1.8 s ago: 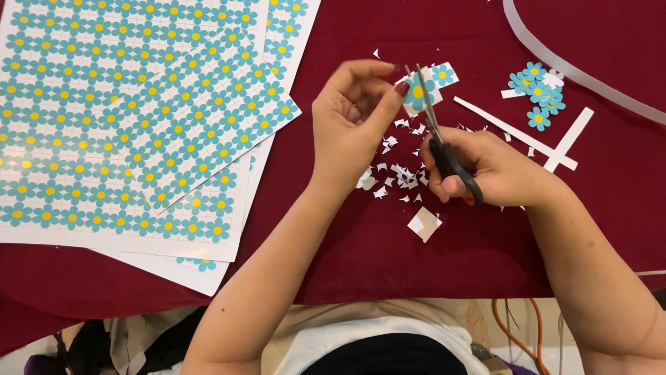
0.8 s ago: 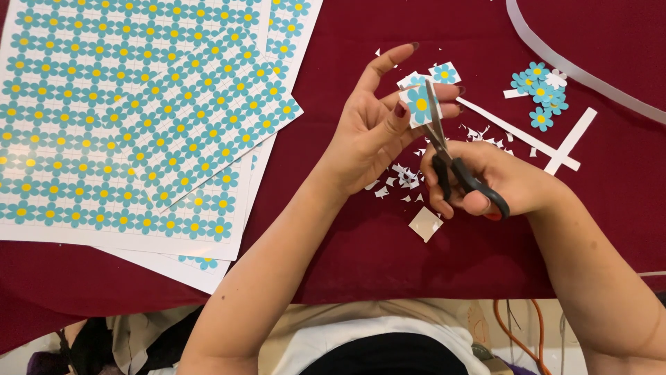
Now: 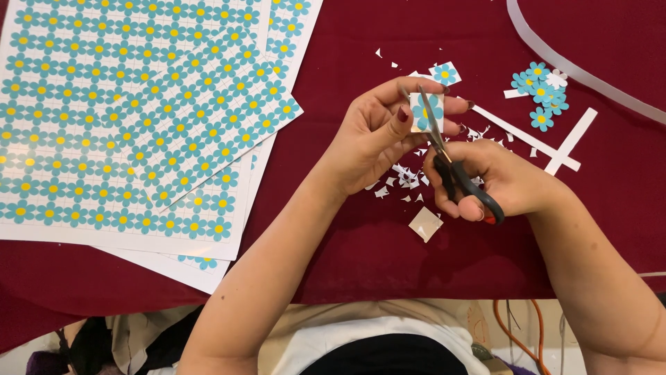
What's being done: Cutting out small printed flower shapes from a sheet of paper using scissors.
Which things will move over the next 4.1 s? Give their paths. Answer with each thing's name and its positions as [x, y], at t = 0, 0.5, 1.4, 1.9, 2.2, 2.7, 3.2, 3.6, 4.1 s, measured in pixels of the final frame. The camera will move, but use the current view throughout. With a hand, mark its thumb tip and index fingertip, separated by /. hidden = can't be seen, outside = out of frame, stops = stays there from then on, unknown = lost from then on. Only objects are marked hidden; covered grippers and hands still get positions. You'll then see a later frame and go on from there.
black-handled scissors: [446, 156] [445, 157] [441, 147] [441, 146] [441, 146] [441, 153] [490, 95] [543, 85] [470, 103]
small paper square with blue flower: [427, 112] [426, 113] [421, 107] [421, 106] [420, 107] [418, 103] [410, 94] [443, 124] [417, 96]
left hand: [407, 116]/[441, 92] [405, 117]/[441, 90] [411, 118]/[429, 69] [408, 118]/[428, 67] [407, 117]/[427, 67] [407, 116]/[421, 62] [406, 116]/[402, 46] [445, 145]/[444, 86] [418, 103]/[413, 82]
right hand: [466, 212]/[446, 192] [465, 212]/[449, 191] [458, 205]/[445, 186] [458, 205]/[446, 186] [453, 205]/[446, 185] [458, 209]/[441, 187] [447, 148]/[456, 123] [461, 121]/[499, 105] [448, 142]/[442, 138]

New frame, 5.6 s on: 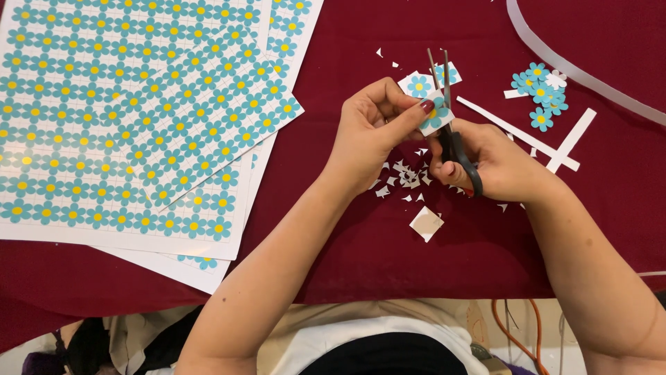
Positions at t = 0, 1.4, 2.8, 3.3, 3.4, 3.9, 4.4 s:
small paper square with blue flower: [433, 112] [420, 109] [425, 90] [422, 91] [421, 91] [425, 83] [425, 82]
left hand: [430, 105]/[420, 106] [420, 102]/[418, 93] [417, 93]/[410, 87] [413, 89]/[409, 82] [414, 87]/[410, 80] [423, 103]/[408, 71] [410, 99]/[383, 64]
right hand: [431, 169]/[432, 163] [436, 172]/[447, 166] [430, 164]/[442, 161] [426, 170]/[441, 168] [427, 169]/[440, 169] [433, 162]/[453, 161] [432, 165]/[451, 163]

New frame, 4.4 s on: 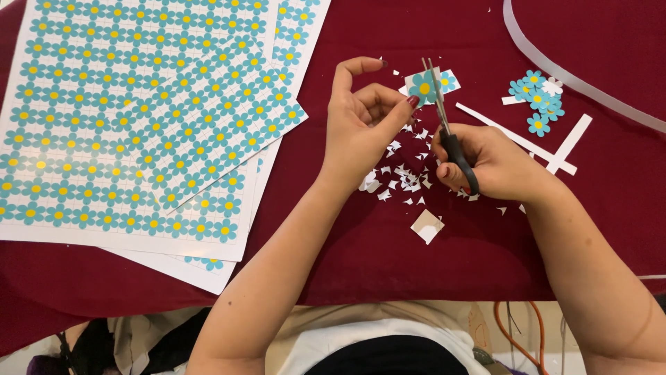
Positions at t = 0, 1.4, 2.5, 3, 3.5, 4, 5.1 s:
black-handled scissors: [445, 126] [441, 136] [443, 141] [445, 139] [447, 152] [445, 157] [442, 164]
small paper square with blue flower: [424, 89] [423, 93] [424, 95] [427, 99] [415, 103] [426, 122] [426, 129]
left hand: [410, 105]/[383, 72] [403, 101]/[374, 67] [404, 102]/[371, 60] [415, 113]/[391, 56] [409, 114]/[402, 51] [418, 125]/[433, 96] [423, 131]/[438, 113]
right hand: [431, 168]/[450, 166] [432, 177]/[450, 172] [440, 193]/[444, 183] [447, 189]/[451, 183] [461, 206]/[442, 192] [458, 211]/[447, 200] [455, 219]/[456, 200]

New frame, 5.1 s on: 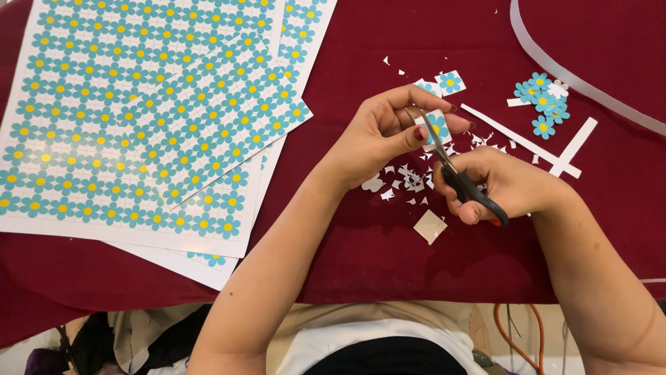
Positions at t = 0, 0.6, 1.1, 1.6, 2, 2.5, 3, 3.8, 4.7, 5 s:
small paper square with blue flower: [434, 129] [433, 124] [435, 121] [435, 121] [435, 121] [418, 98] [431, 115] [438, 125] stops
left hand: [431, 131]/[446, 113] [431, 130]/[442, 103] [432, 134]/[436, 102] [431, 140]/[433, 102] [430, 140]/[434, 102] [413, 118]/[408, 81] [429, 133]/[431, 97] [437, 138]/[441, 107] [437, 133]/[443, 106] [437, 131]/[444, 107]

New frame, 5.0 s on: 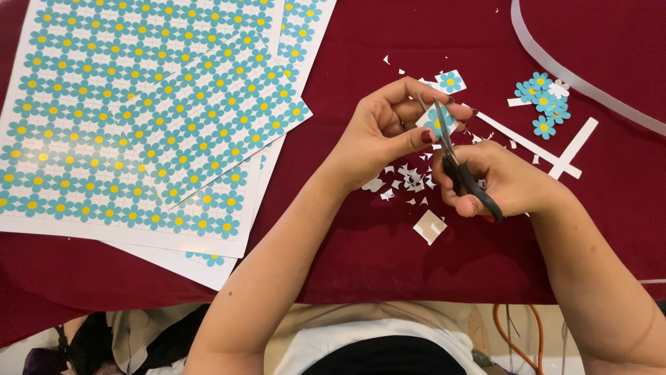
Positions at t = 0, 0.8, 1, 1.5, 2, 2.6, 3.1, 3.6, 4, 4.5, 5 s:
black-handled scissors: [451, 155] [451, 151] [452, 151] [451, 153] [461, 138] [537, 100] [534, 99] [546, 89] [555, 91] [496, 107] [460, 132]
small paper square with blue flower: [438, 123] [438, 120] [439, 120] [436, 116] [410, 88] [449, 123] [457, 133] [450, 121] [455, 126] [436, 109] [442, 116]
left hand: [438, 129]/[445, 106] [438, 136]/[433, 107] [438, 136]/[433, 107] [434, 133]/[437, 97] [409, 103]/[402, 71] [452, 143]/[449, 106] [458, 152]/[459, 118] [454, 141]/[449, 104] [461, 153]/[454, 114] [430, 110]/[417, 92] [433, 111]/[421, 93]
right hand: [456, 210]/[456, 191] [459, 205]/[459, 191] [457, 204]/[459, 190] [452, 206]/[455, 192] [436, 190]/[446, 182] [465, 143]/[496, 128] [461, 140]/[494, 125] [473, 124]/[502, 115] [473, 129]/[510, 114] [468, 138]/[466, 140] [445, 175]/[442, 171]

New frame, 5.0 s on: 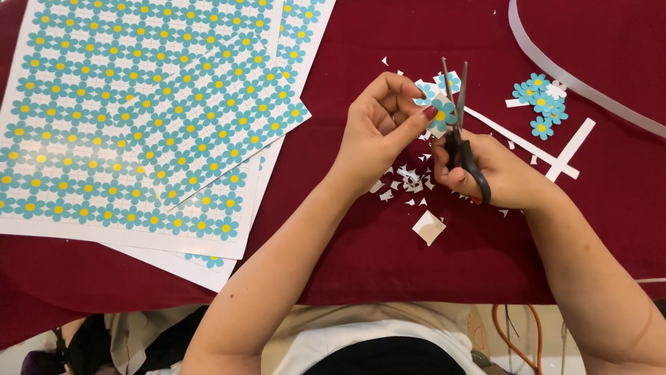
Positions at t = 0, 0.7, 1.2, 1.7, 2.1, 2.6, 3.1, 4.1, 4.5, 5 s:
left hand: [431, 111]/[419, 93] [437, 114]/[423, 104] [434, 114]/[417, 105] [434, 115]/[415, 107] [432, 114]/[413, 100] [429, 114]/[411, 99] [429, 112]/[410, 96] [432, 119]/[411, 82] [431, 120]/[410, 80] [430, 119]/[407, 78]
right hand: [443, 174]/[440, 170] [443, 175]/[443, 169] [443, 177]/[444, 169] [441, 177]/[445, 170] [439, 177]/[450, 171] [438, 178]/[454, 174] [435, 179]/[457, 175] [445, 168]/[451, 168] [440, 173]/[462, 173] [439, 175]/[462, 173]

